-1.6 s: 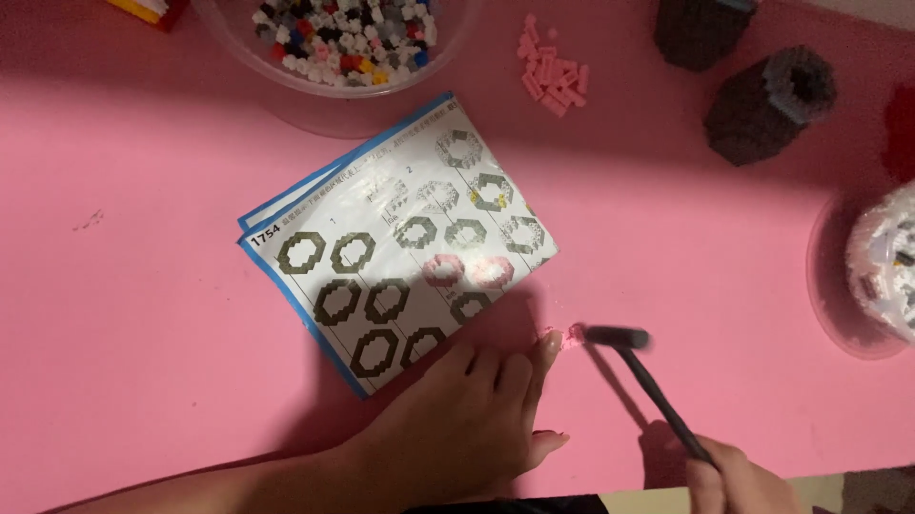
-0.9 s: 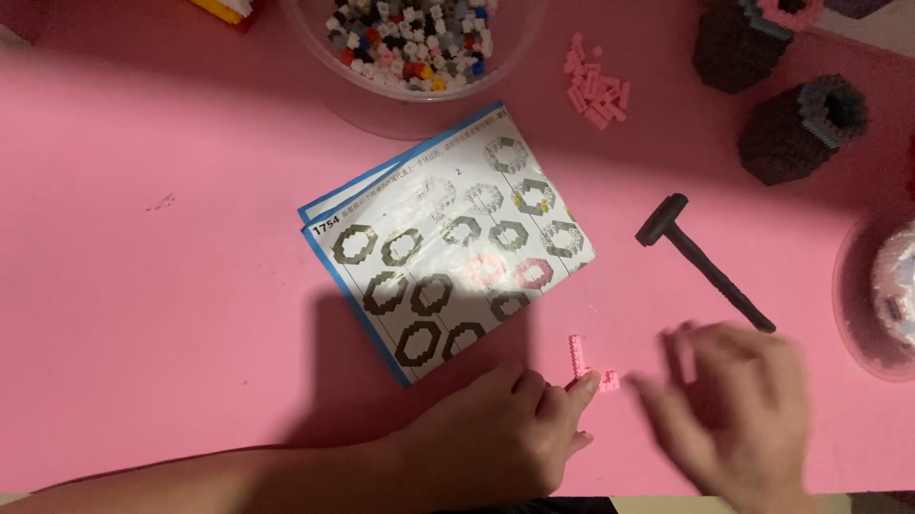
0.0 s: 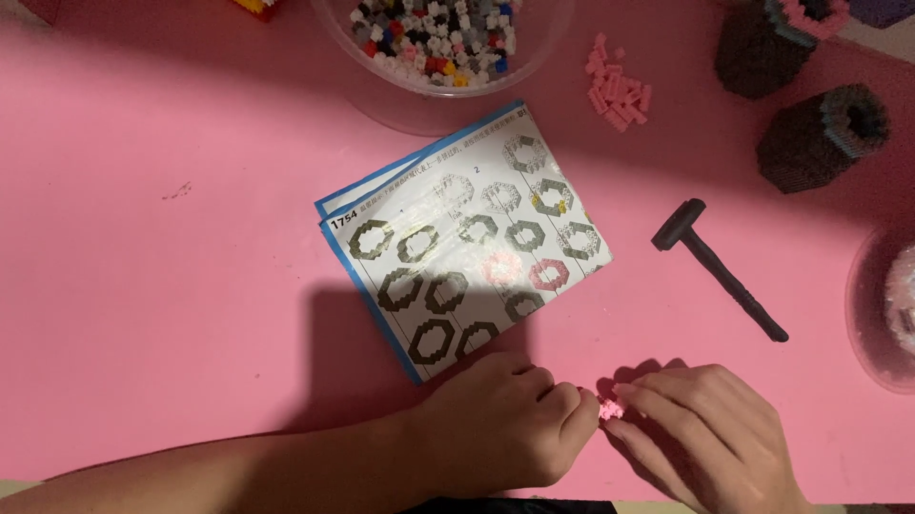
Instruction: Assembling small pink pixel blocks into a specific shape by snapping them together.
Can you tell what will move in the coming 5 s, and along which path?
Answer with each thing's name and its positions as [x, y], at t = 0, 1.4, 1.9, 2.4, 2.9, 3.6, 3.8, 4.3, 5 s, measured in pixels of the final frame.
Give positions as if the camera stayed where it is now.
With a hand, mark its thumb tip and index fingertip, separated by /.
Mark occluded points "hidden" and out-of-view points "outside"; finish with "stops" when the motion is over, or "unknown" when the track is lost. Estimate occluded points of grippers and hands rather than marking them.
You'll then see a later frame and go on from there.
curved pink block assembly: [603, 407] [602, 378] [604, 367] [608, 368] [608, 371] [605, 388] stops
left hand: [566, 386]/[548, 423] [555, 376]/[559, 393] [574, 358]/[547, 394] [557, 358]/[556, 391] [559, 365]/[554, 397] [596, 378]/[563, 391] [565, 371]/[567, 391] [597, 384]/[564, 390] [581, 372]/[567, 390]
right hand: [606, 418]/[623, 391] [604, 405]/[614, 353] [601, 386]/[615, 335] [610, 380]/[618, 337] [602, 387]/[615, 344] [621, 376]/[627, 376] [609, 383]/[621, 366] [617, 374]/[629, 373] [626, 376]/[631, 366]

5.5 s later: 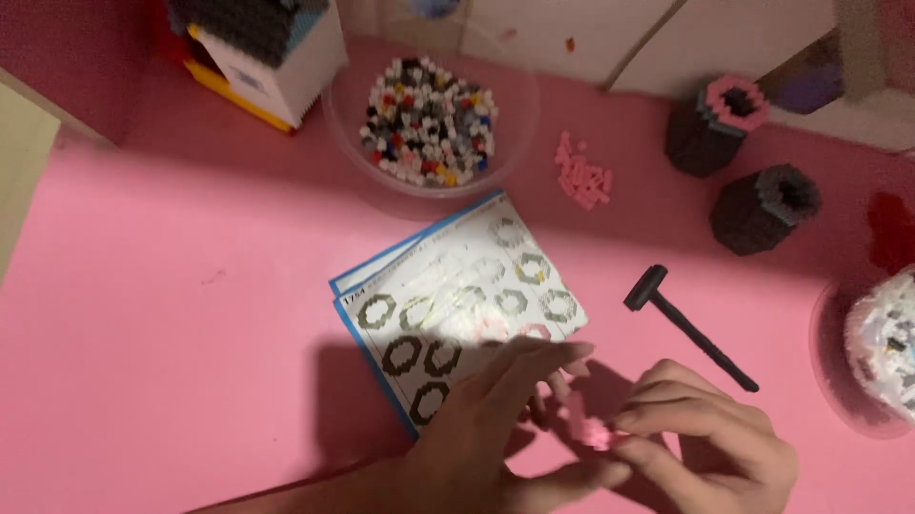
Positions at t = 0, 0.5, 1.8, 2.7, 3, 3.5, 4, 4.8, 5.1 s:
curved pink block assembly: [585, 424] [466, 276] [453, 259] [458, 256] [455, 255] [468, 252] [471, 251] [507, 293] [508, 294]
tiny pink block: hidden hidden hidden [602, 286] [546, 308] [545, 307] [545, 307] [537, 307] [536, 310]
left hand: [610, 472]/[594, 362] [498, 274]/[507, 262] [493, 265]/[501, 258] [491, 265]/[499, 251] [490, 261]/[498, 251] [493, 249]/[512, 265] [492, 245]/[511, 271] [532, 291]/[544, 330] [532, 294]/[543, 333]
right hand: [613, 442]/[619, 418] [612, 186]/[607, 184] [577, 131]/[585, 143] [601, 296]/[591, 281] [543, 320]/[539, 299] [556, 319]/[545, 299] [553, 319]/[544, 300] [540, 318]/[544, 299] [536, 317]/[541, 299]

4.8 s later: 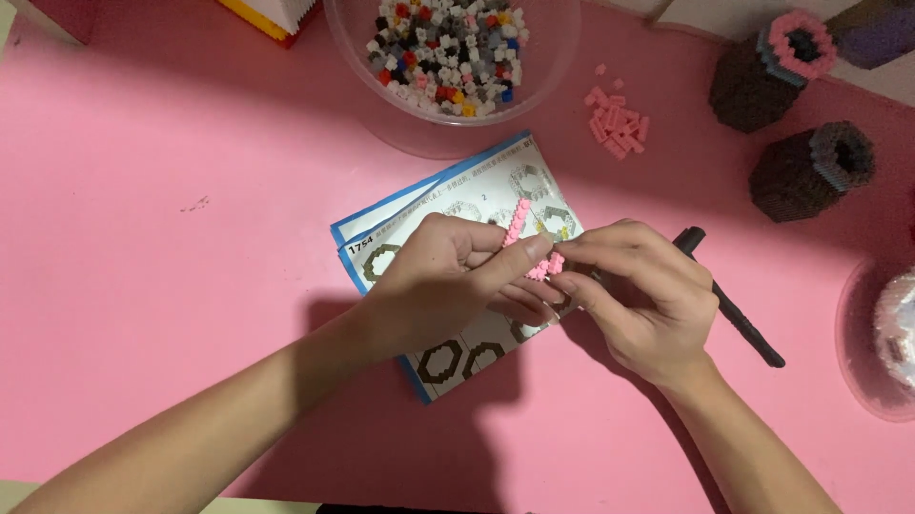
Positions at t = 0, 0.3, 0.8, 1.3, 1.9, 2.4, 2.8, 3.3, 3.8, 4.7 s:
curved pink block assembly: [525, 243] [526, 244] [529, 251] [535, 255] [536, 251] [628, 224] [592, 264] [586, 276] [552, 294] [587, 289]
left hand: [555, 241]/[562, 286] [555, 244]/[561, 289] [554, 254]/[560, 296] [559, 260]/[551, 308] [561, 252]/[566, 300] [460, 149]/[503, 234] [440, 145]/[491, 232] [439, 146]/[491, 235] [441, 149]/[492, 240] [440, 162]/[478, 256]
right hand: [559, 273]/[564, 252] [554, 272]/[562, 252] [553, 279]/[557, 264] [563, 276]/[557, 264] [567, 271]/[557, 263] [647, 224]/[646, 215] [609, 232]/[618, 198] [603, 243]/[611, 229] [561, 255]/[563, 254] [613, 154]/[620, 142]

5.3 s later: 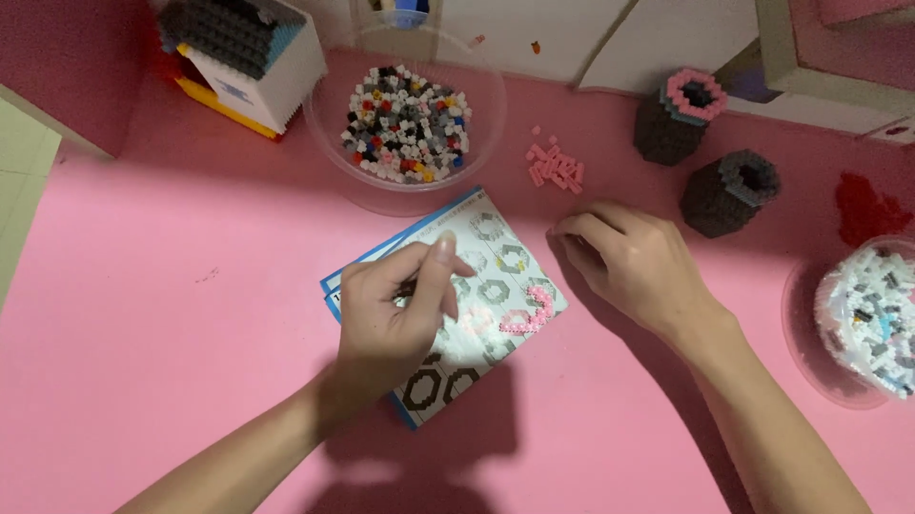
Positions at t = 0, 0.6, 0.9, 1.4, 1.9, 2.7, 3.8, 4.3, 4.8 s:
short pink brick: [553, 231] [660, 458] [660, 458] [642, 401] [552, 288] [459, 216] [463, 222] [459, 223] [456, 222]
left hand: [448, 239]/[470, 286] [500, 287]/[500, 275] [489, 278]/[492, 264] [563, 351]/[554, 347] [542, 292]/[563, 289] [448, 216]/[463, 214] [453, 223]/[470, 217] [448, 215]/[472, 226] [444, 215]/[464, 216]
right hand: [563, 234]/[558, 231] [675, 268]/[682, 262] [713, 449]/[780, 468] [642, 406]/[642, 396] [543, 309]/[578, 287] [548, 139]/[561, 152] [539, 155]/[551, 178] [536, 169]/[535, 168] [532, 168]/[537, 164]

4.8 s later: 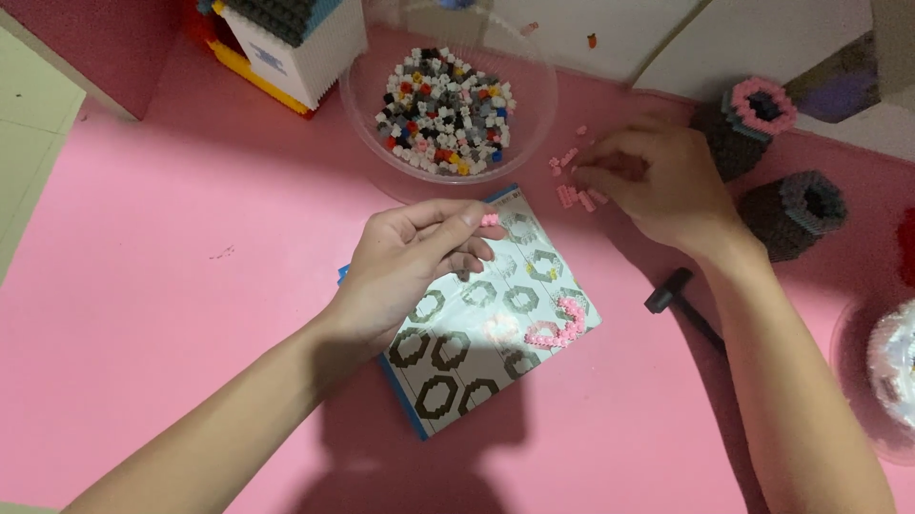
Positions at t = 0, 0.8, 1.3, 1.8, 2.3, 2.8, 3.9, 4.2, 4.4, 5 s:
short pink brick: [489, 220] [501, 247] [510, 263] [530, 303] [538, 310] [547, 321] stops
short pink brick: hidden [644, 278] [592, 302] [569, 321] [585, 316] [561, 328] stops
left hand: [477, 212]/[497, 215] [497, 231]/[512, 248] [510, 247]/[517, 263] [540, 277]/[539, 290] [545, 288]/[543, 275] [549, 299]/[550, 287] [552, 304]/[546, 289] [550, 304]/[546, 292] stops
right hand: [573, 170]/[578, 166] [642, 305]/[639, 271] [592, 310]/[595, 298] [570, 330]/[566, 314] [579, 326]/[588, 311] [548, 341]/[569, 323] [555, 336]/[569, 320] stops

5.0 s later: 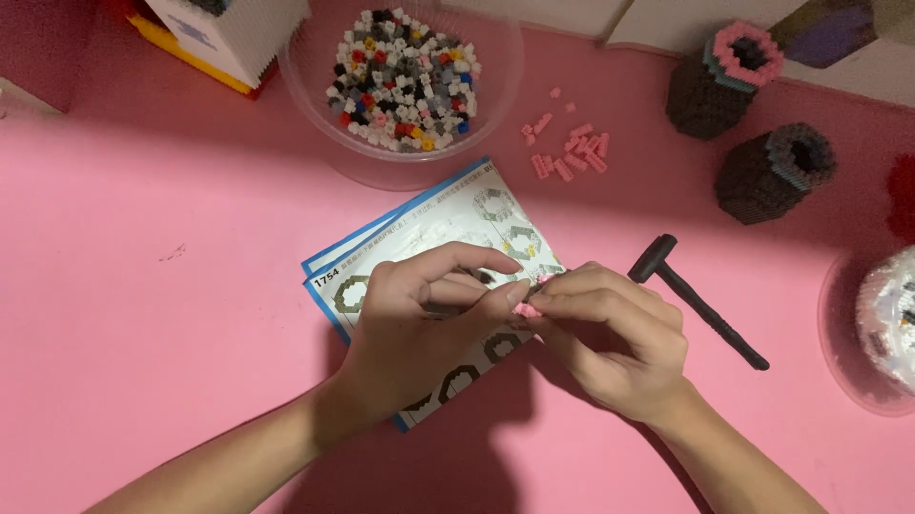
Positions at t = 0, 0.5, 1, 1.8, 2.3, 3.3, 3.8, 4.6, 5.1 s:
short pink brick: [520, 308] [521, 310] [520, 312] [520, 314] [518, 310] [531, 298] [529, 306] [530, 312] [491, 247]
short pink brick: [532, 311] [532, 314] [532, 315] [533, 316] [529, 311] [551, 302] [556, 306] [553, 309] [507, 246]
left hand: [518, 291]/[518, 281] [516, 292]/[519, 280] [518, 296]/[519, 283] [520, 298]/[519, 284] [517, 295]/[514, 285] [525, 301]/[547, 299] [534, 329]/[548, 298] [528, 327]/[556, 307] [498, 253]/[507, 248]
right hand: [530, 318]/[535, 307] [532, 318]/[539, 309] [529, 319]/[537, 310] [535, 316]/[537, 311] [531, 313]/[536, 310] [540, 309]/[560, 292] [555, 309]/[565, 297] [558, 303]/[561, 301] [556, 288]/[569, 272]

